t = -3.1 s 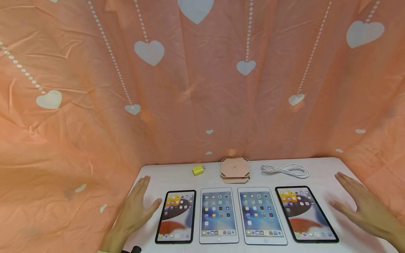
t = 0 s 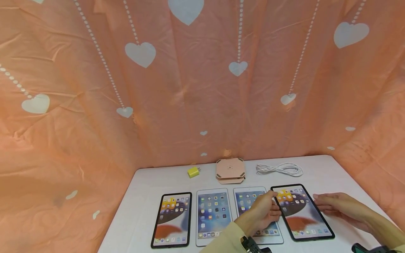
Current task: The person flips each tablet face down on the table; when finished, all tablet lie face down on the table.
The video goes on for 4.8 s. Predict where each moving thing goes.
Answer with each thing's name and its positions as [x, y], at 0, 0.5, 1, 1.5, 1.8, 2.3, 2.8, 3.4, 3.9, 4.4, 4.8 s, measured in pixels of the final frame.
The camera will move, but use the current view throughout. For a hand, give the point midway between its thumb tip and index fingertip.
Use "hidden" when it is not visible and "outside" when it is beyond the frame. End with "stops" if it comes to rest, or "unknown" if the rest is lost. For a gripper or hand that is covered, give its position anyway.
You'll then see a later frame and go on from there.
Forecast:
large black-bezel tablet with gray back: [301, 211] [310, 210] [306, 208] [302, 208] [294, 209] [298, 213] [302, 215] stops
left hand: [275, 200] [283, 201] [296, 181] [288, 178] [278, 180] [272, 188] [275, 196] [280, 195] [271, 199] [234, 195] [229, 198]
right hand: [314, 200] [317, 190] [310, 181] [299, 181] [301, 185] [304, 195] [309, 198] [311, 198] [309, 195] [295, 191] [282, 196]

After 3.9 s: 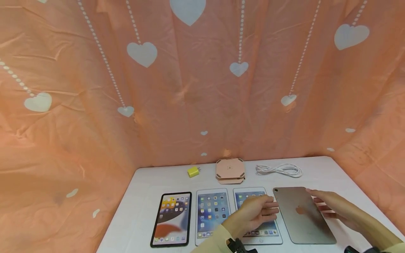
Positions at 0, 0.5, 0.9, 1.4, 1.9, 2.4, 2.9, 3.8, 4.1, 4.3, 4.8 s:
white tablet with gold back: [257, 214] [257, 214] [257, 214] [257, 214] [258, 214] [267, 213] [268, 212] [251, 213] [250, 214] [252, 215] [254, 214]
left hand: [271, 199] [233, 195] [228, 198] [232, 198] [240, 196] [249, 199] [266, 190] [239, 189] [233, 192] [234, 194] [239, 196]
right hand: [308, 195] [295, 192] [282, 196] [274, 197] [271, 197] [275, 196] [272, 193] [260, 193] [266, 198] [266, 198] [264, 201]

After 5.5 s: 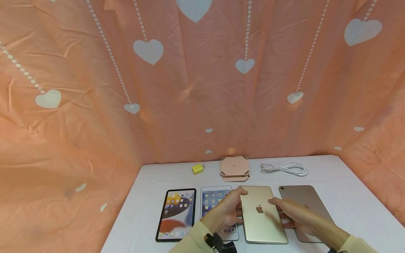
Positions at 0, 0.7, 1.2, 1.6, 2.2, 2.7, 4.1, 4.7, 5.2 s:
white tablet with gold back: [219, 212] [219, 212] [219, 212] [219, 212] [219, 212] [220, 212] [228, 212] [216, 212] [214, 215]
left hand: [248, 196] [240, 203] [214, 206] [194, 200] [199, 198] [204, 198] [223, 187] [204, 190] [194, 196]
right hand: [269, 204] [271, 200] [259, 195] [245, 196] [236, 199] [232, 197] [229, 187] [226, 196] [228, 200]

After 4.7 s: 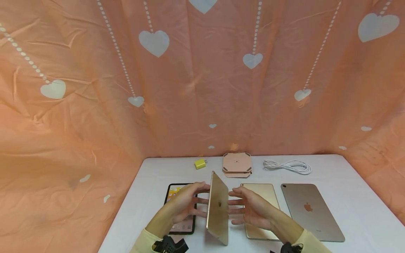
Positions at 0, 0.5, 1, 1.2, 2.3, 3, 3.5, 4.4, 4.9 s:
left hand: [206, 185] [196, 191] [200, 196] [202, 196] [196, 195] [160, 195] [158, 196] [171, 198] [185, 195]
right hand: [228, 192] [230, 196] [230, 197] [230, 196] [233, 192] [213, 194] [201, 193] [191, 193] [196, 189]

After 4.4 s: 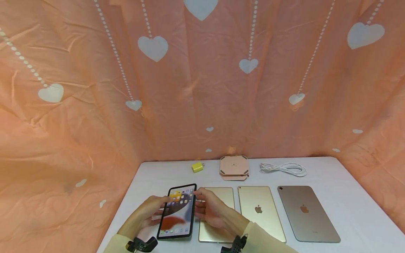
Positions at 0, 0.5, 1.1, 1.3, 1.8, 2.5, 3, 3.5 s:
small black-bezel tablet with gray back: [178, 212] [184, 210] [186, 208] [182, 209] [177, 209] [173, 214] stops
left hand: [169, 202] [183, 198] [183, 188] [177, 187] [169, 188] [159, 198] [160, 204] unknown
right hand: [189, 196] [194, 192] [189, 188] [184, 189] [188, 194] [189, 198] [188, 199] unknown

